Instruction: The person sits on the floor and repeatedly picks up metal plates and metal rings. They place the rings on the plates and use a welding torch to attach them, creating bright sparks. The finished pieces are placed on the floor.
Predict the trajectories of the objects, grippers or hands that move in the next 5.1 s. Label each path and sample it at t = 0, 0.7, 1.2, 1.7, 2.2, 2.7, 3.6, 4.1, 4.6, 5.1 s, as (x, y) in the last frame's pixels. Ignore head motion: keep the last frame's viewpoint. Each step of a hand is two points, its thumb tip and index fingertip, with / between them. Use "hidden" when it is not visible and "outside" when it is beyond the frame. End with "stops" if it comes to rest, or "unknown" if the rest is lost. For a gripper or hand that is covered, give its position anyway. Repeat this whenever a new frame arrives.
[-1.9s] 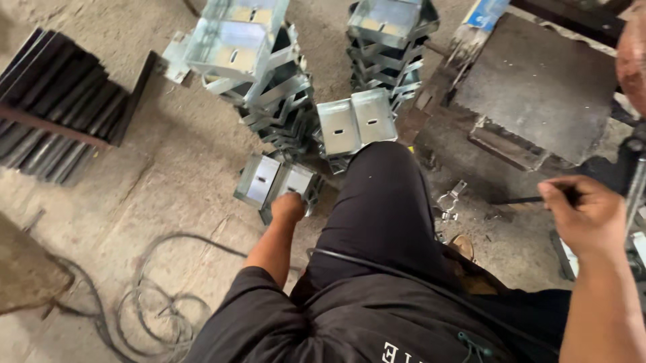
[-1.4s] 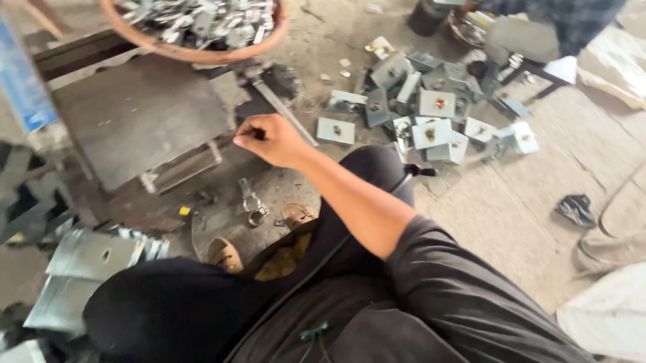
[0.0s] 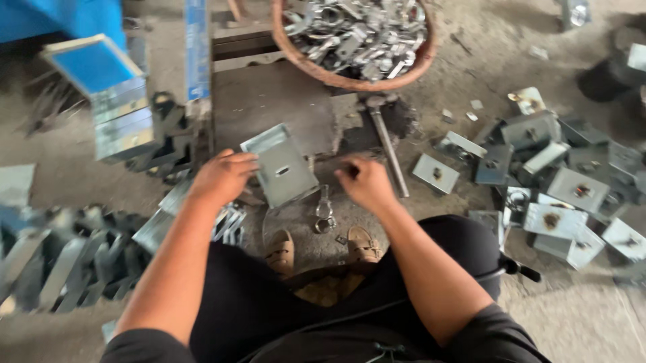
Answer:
steel ring with tab: hidden hidden (366, 135) (289, 146) (318, 152) hidden hidden hidden hidden hidden
steel ring with tab: hidden hidden hidden hidden hidden (331, 38) (274, 150) stops
steel-handled hammer: (387, 143) (387, 143) (387, 143) (387, 143) (387, 143) (387, 143) (381, 131) (358, 139) (427, 214) (349, 130)
left hand: (246, 173)/(256, 167) (427, 62)/(400, 43) (373, 118)/(370, 112) (270, 118)/(279, 117) (334, 154)/(328, 143) (346, 38)/(332, 43) (268, 129)/(266, 131) (265, 132)/(261, 130) (268, 129)/(267, 128) (262, 126)/(260, 120)
right hand: (336, 172)/(341, 160) (348, 147)/(353, 135) (362, 157)/(381, 137) (386, 140)/(372, 147) (389, 138)/(385, 136) (392, 134)/(392, 128) (385, 156)/(399, 134) (364, 177)/(374, 156) (462, 246)/(526, 211) (359, 193)/(371, 172)

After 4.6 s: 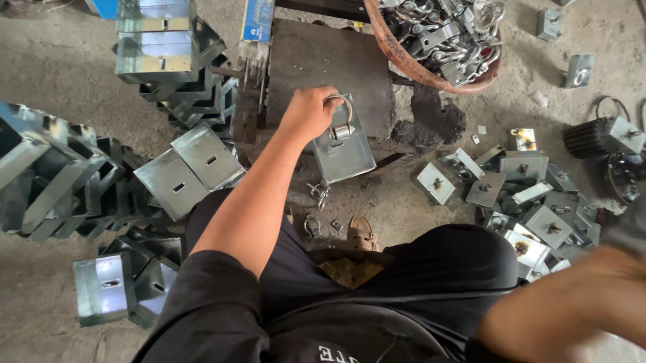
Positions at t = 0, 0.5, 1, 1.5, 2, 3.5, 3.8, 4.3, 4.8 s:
galvanized metal tray plate: (342, 141) (342, 141) (342, 141) (341, 136) (349, 105) (345, 99) stops
steel ring with tab: (340, 117) (335, 118) (335, 114) (331, 124) (353, 97) (347, 93) (350, 91) (351, 90) hidden
steel-handled hammer: (628, 230) (479, 127) (366, 167) (427, 136) (434, 129) (454, 132) stops
black welding electrode holder: (527, 290) (527, 290) (527, 290) (527, 290) (527, 290) (516, 159) (426, 149) (408, 146) (404, 145)
left hand: (340, 99)/(337, 98) (332, 95)/(331, 88) (331, 95)/(331, 87) (324, 105)/(316, 93) (335, 159)/(335, 135) (337, 86)/(340, 79) stops
right hand: (610, 263)/outside (450, 190)/(466, 173) (378, 200)/(388, 177) (435, 168)/(445, 150) (434, 159)/(440, 139) (538, 161)/(507, 146) (412, 162)/(430, 139) (391, 162)/(407, 140) (388, 162)/(405, 138)

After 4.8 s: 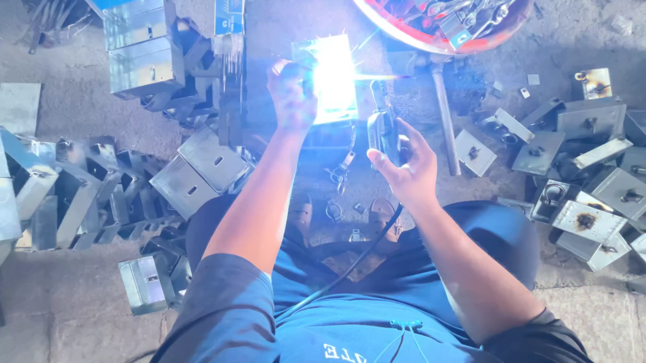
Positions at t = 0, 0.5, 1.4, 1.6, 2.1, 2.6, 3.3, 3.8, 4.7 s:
steel ring with tab: hidden hidden (328, 76) (328, 76) (328, 76) (328, 76) (336, 99) (320, 109) (330, 85)
black welding electrode holder: (385, 133) (384, 134) (386, 131) (384, 131) (381, 132) (429, 119) (476, 149) (465, 146) (419, 138)
left hand: (312, 71)/(313, 64) (311, 75)/(316, 64) (314, 69)/(312, 62) (314, 71)/(312, 65) (307, 68)/(307, 67) (284, 84)/(273, 68) (322, 108)/(297, 96) (277, 139)/(344, 127) (309, 134)/(288, 66)
right hand: (372, 152)/(395, 120) (370, 154)/(393, 121) (375, 151)/(399, 120) (371, 152)/(394, 121) (370, 153)/(391, 120) (416, 137)/(436, 100) (475, 130)/(484, 102) (472, 129)/(470, 105) (409, 143)/(431, 113)

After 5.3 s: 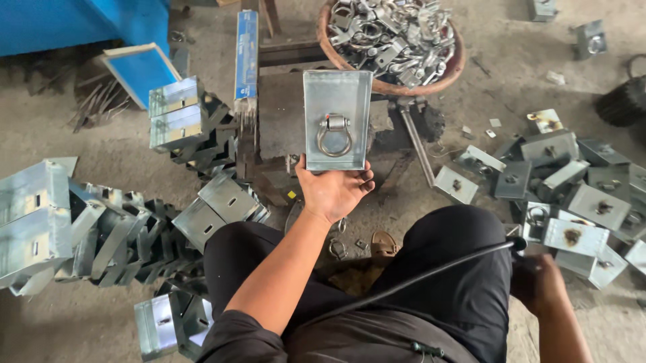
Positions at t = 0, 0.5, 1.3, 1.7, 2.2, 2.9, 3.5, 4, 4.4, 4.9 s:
galvanized metal tray plate: (336, 120) (362, 128) (394, 160) (399, 169) (364, 134) (300, 119) (299, 118) (305, 116) stops
steel ring with tab: (334, 135) (362, 144) (394, 167) (403, 169) (362, 142) (321, 115) stops
steel-handled hammer: (416, 141) (416, 141) (416, 141) (416, 141) (416, 141) (416, 141) (413, 134) (373, 101) (348, 123) (365, 128)
black welding electrode holder: (525, 272) (548, 273) stops
left hand: (304, 154)/(358, 155) (338, 158)/(373, 161) (349, 171)/(395, 172) (338, 169)/(373, 172) (360, 135)/(366, 141) (288, 86)/(290, 96) (289, 84)/(286, 94) (292, 83)/(296, 105) (292, 84)/(295, 109) (295, 82)/(296, 104)
right hand: (542, 249)/(524, 254) (382, 222)/(388, 187) (399, 191)/(401, 178) (423, 167)/(455, 127) (367, 147)/(374, 108) (397, 163)/(403, 144) (406, 164)/(419, 139) (384, 150)/(393, 123) (368, 161)/(369, 136) (383, 168)/(382, 142)

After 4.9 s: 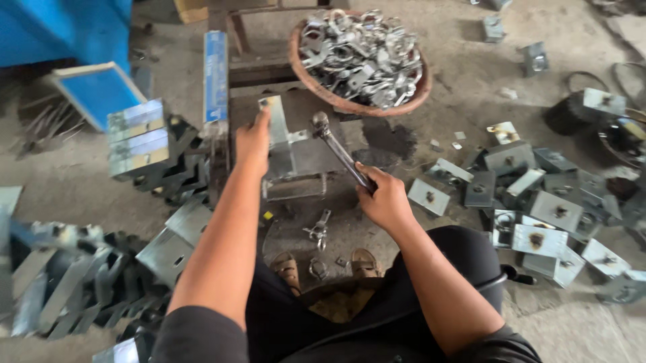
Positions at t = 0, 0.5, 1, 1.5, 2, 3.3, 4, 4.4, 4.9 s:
galvanized metal tray plate: (279, 138) (309, 128) (343, 129) (343, 129) (296, 156) (310, 150) stops
steel ring with tab: (298, 136) (321, 147) (353, 151) (348, 148) (302, 146) (308, 145) (309, 145) hidden hidden
steel-handled hammer: (341, 153) (391, 154) (394, 155) (389, 164) stops
black welding electrode holder: (518, 276) (518, 276) (518, 276) (518, 276) (513, 292) (367, 171) (357, 175) (358, 179) (355, 181)
left hand: (268, 108)/(270, 129) (327, 179)/(320, 171) (352, 183)/(351, 176) (354, 180)/(353, 174) (263, 137)/(271, 150) (290, 173)/(282, 164) stops
right hand: (360, 190)/(358, 165) (393, 187)/(391, 167) (390, 182)/(402, 164) (504, 231)/(525, 223) (517, 269)/(501, 270) (359, 189)/(374, 159) (351, 191)/(359, 164) (350, 193)/(360, 166) (344, 200)/(360, 167)

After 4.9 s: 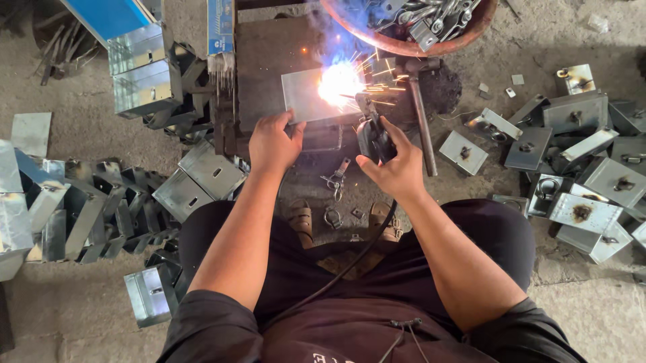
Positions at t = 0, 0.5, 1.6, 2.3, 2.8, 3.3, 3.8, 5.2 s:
black welding electrode holder: (376, 136) (375, 138) (317, 151) (315, 146) (320, 146) (324, 139) (540, 194) outside
left hand: (303, 124)/(291, 112) (303, 125)/(291, 111) (335, 249)/(337, 226) (334, 246)/(338, 220) (331, 245)/(336, 221) (332, 242)/(345, 217) (295, 137)/(274, 69) (378, 145)/(372, 121)
right hand: (361, 158)/(385, 119) (361, 158)/(384, 120) (320, 172)/(314, 142) (313, 170)/(307, 139) (319, 170)/(312, 140) (328, 166)/(327, 130) (589, 198)/(526, 179) outside

